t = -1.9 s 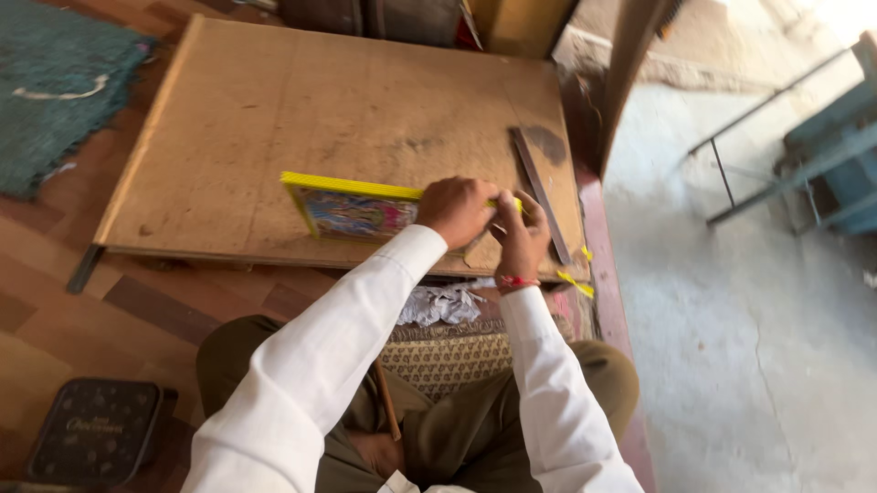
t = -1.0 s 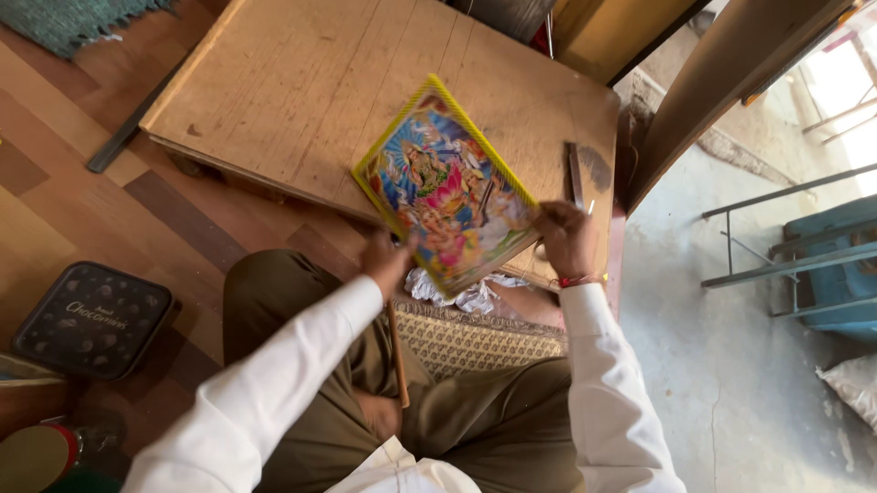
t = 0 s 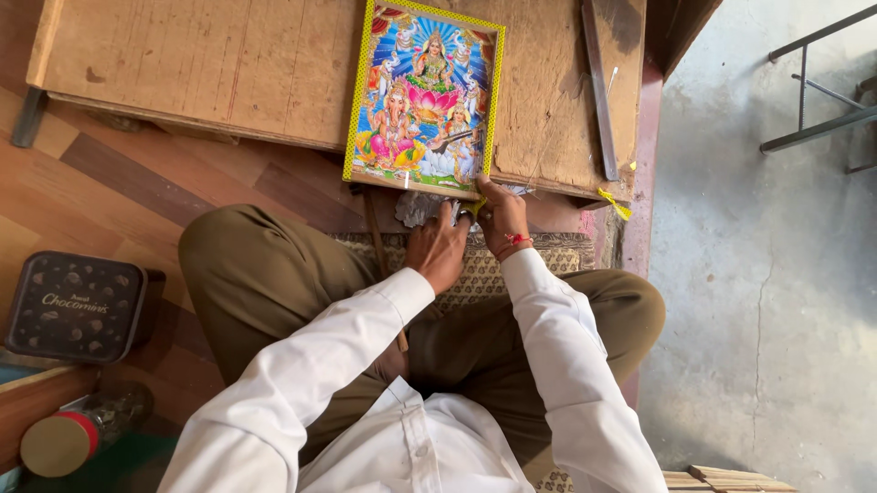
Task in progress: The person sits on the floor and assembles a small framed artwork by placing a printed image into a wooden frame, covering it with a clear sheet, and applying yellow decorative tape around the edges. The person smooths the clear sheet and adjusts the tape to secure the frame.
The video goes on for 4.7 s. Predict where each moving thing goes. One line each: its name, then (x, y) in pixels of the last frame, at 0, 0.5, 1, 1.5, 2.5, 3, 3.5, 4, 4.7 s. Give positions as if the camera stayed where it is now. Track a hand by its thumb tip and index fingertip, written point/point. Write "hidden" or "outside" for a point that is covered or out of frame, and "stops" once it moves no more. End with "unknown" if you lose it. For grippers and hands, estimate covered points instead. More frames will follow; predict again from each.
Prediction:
yellow-taped frame with blue deity picture: (426, 96) (427, 96) (419, 99) (411, 104) (413, 109) (413, 101) (404, 90) (412, 91) (412, 91)
roll of yellow tape: (469, 212) (346, 203) (330, 183) hidden hidden (329, 197) (329, 196) (333, 187) (376, 202)
narrow strip of glass: hidden hidden hidden hidden hidden hidden hidden (534, 160) (376, 178)
left hand: (451, 248)/(461, 230) (358, 208)/(348, 199) (352, 182)/(317, 173) (351, 172)/(340, 159) (346, 170)/(339, 168) (351, 176)/(348, 175) (345, 175)/(347, 176) (341, 168)/(344, 170) (379, 184)/(382, 190)
right hand: (481, 174)/(479, 179) (482, 171)/(478, 174) (483, 167)/(476, 169) (475, 191)/(481, 180) (480, 189)/(486, 183) (449, 166)/(485, 177) (445, 182)/(470, 190) (527, 173)/(535, 170) (404, 253)/(416, 201)

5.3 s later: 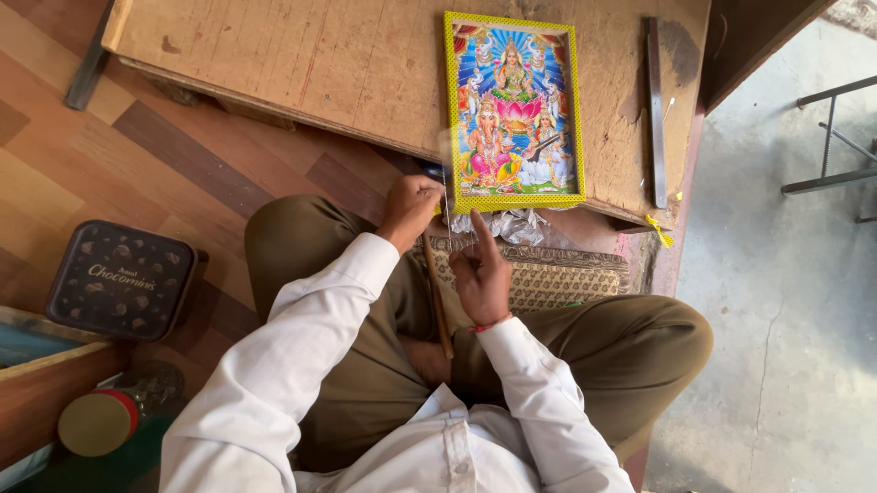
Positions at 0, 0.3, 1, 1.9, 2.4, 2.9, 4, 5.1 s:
yellow-taped frame with blue deity picture: (514, 110) (514, 110) (523, 119) (633, 118) (555, 102) (583, 115) (585, 102) (570, 106)
roll of yellow tape: (437, 208) (377, 105) (337, 99) stops
narrow strip of glass: (451, 185) (623, 164) (631, 185) stops
left hand: (438, 188)/(445, 186) (379, 108)/(363, 62) (472, 166)/(465, 180) (494, 129)/(487, 111) (455, 62)/(434, 33) (517, 16)/(504, 23) (531, 3)/(513, 17) (514, 7)/(511, 12)
right hand: (460, 257)/(478, 212) (606, 189)/(643, 154) (484, 235)/(493, 228) (706, 201)/(720, 165) (628, 100)/(640, 79) (674, 100)/(672, 95) (716, 78)/(700, 89) (663, 99)/(686, 68)

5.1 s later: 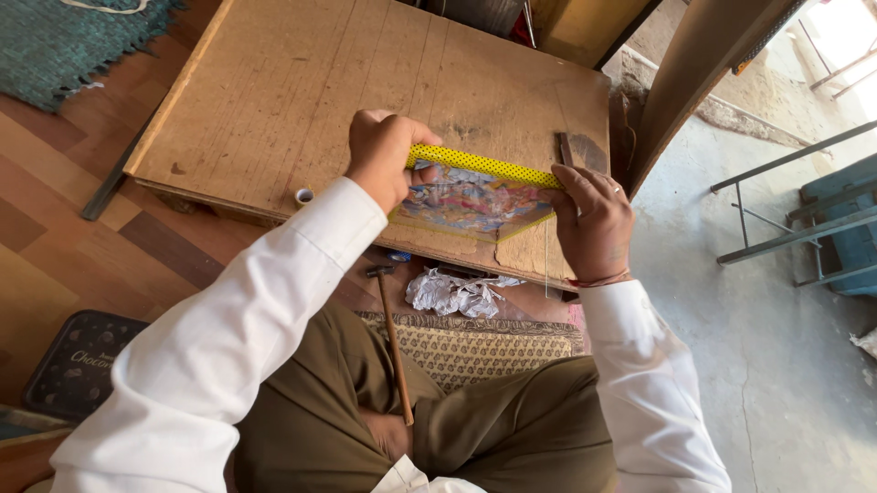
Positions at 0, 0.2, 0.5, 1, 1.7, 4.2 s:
yellow-taped frame with blue deity picture: (473, 194) (478, 194) (457, 182) (481, 193) (475, 180) hidden
left hand: (431, 132)/(430, 135) (424, 120)/(423, 136) (540, 176)/(542, 172) (532, 167)/(537, 159) (423, 136)/(401, 115) unknown
right hand: (549, 188)/(559, 166) (550, 197)/(560, 178) (549, 189)/(553, 171) (563, 155)/(581, 141) (559, 173)/(561, 159) (421, 281)/(426, 280)

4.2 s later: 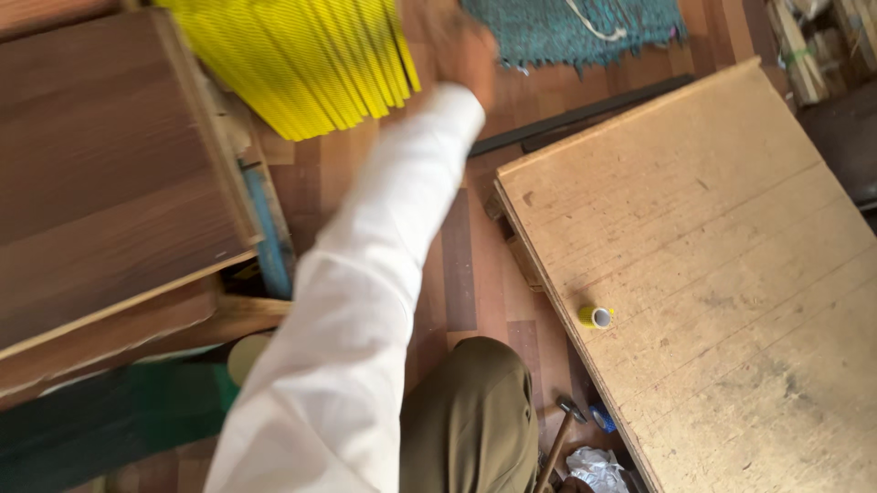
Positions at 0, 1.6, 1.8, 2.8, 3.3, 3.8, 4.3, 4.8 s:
wooden frame with red deity picture: hidden hidden hidden (689, 444) (690, 445) (691, 447) (692, 449) outside
clear glass sheet: hidden hidden hidden hidden hidden outside (224, 454) (651, 480)
right hand: (580, 459)/(583, 462) (599, 487)/(604, 472) outside outside unknown

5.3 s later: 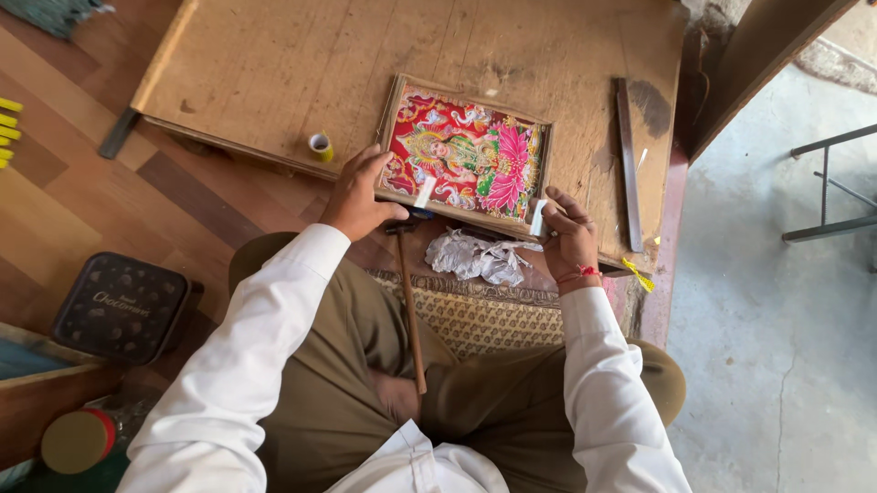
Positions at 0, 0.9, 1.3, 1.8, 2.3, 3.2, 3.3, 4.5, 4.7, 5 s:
crumpled white cloth: (476, 257) (476, 257) (476, 257) (472, 254) (460, 242) (527, 120) (518, 121) (404, 139) (398, 117) (396, 110)
left hand: (407, 214)/(390, 150) (394, 209)/(389, 168) (394, 220)/(394, 187) (443, 234)/(438, 219) (474, 251)/(473, 242) (390, 149)/(408, 80) (389, 155)/(407, 88) (390, 107)/(409, 89) (393, 106)/(415, 82) (391, 108)/(407, 88)
right hand: (549, 207)/(549, 191) (515, 238)/(537, 210) (534, 224)/(545, 199) (465, 255)/(525, 240) (460, 265)/(473, 227) (503, 142)/(531, 121) (493, 145)/(527, 123) (409, 179)/(406, 155) (409, 161)/(402, 137) (409, 158)/(400, 135)

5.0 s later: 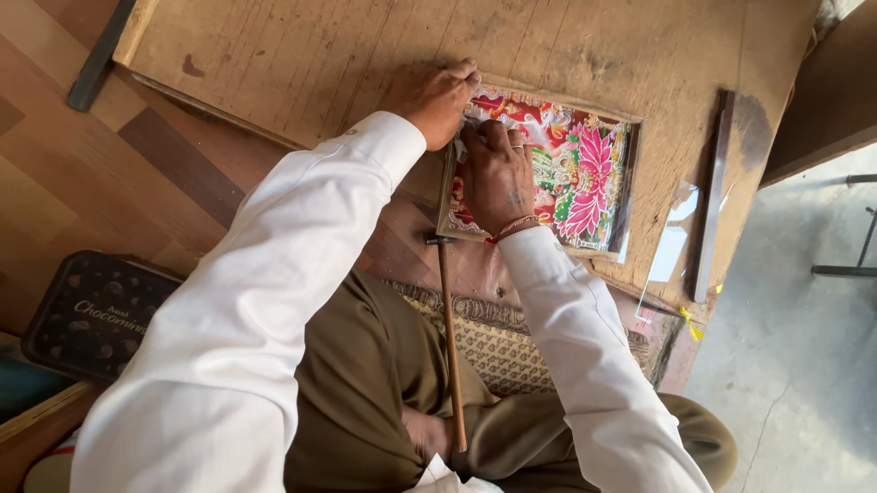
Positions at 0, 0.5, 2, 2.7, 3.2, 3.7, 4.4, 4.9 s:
wooden frame with red deity picture: (540, 168) (539, 170) (537, 169) (530, 175) (529, 174) (523, 173) stops
clear glass sheet: (540, 168) (539, 170) (537, 169) (530, 175) (529, 174) (523, 173) stops
crumpled white cloth: (480, 130) (481, 158) (496, 138) (566, 145) (473, 133) (626, 126) (525, 171) (458, 149)
left hand: (452, 97)/(474, 71) (457, 97)/(477, 72) (455, 98)/(476, 75) (449, 135)/(470, 74) (437, 142)/(472, 73) (441, 164)/(467, 78) (438, 163)/(464, 76) (432, 142)/(462, 76)
right hand: (469, 170)/(464, 140) (470, 179)/(466, 153) (469, 167)/(466, 140) (536, 177)/(554, 135) (451, 173)/(463, 129) (597, 139)/(621, 112) (505, 209)/(522, 168) (443, 180)/(459, 138)

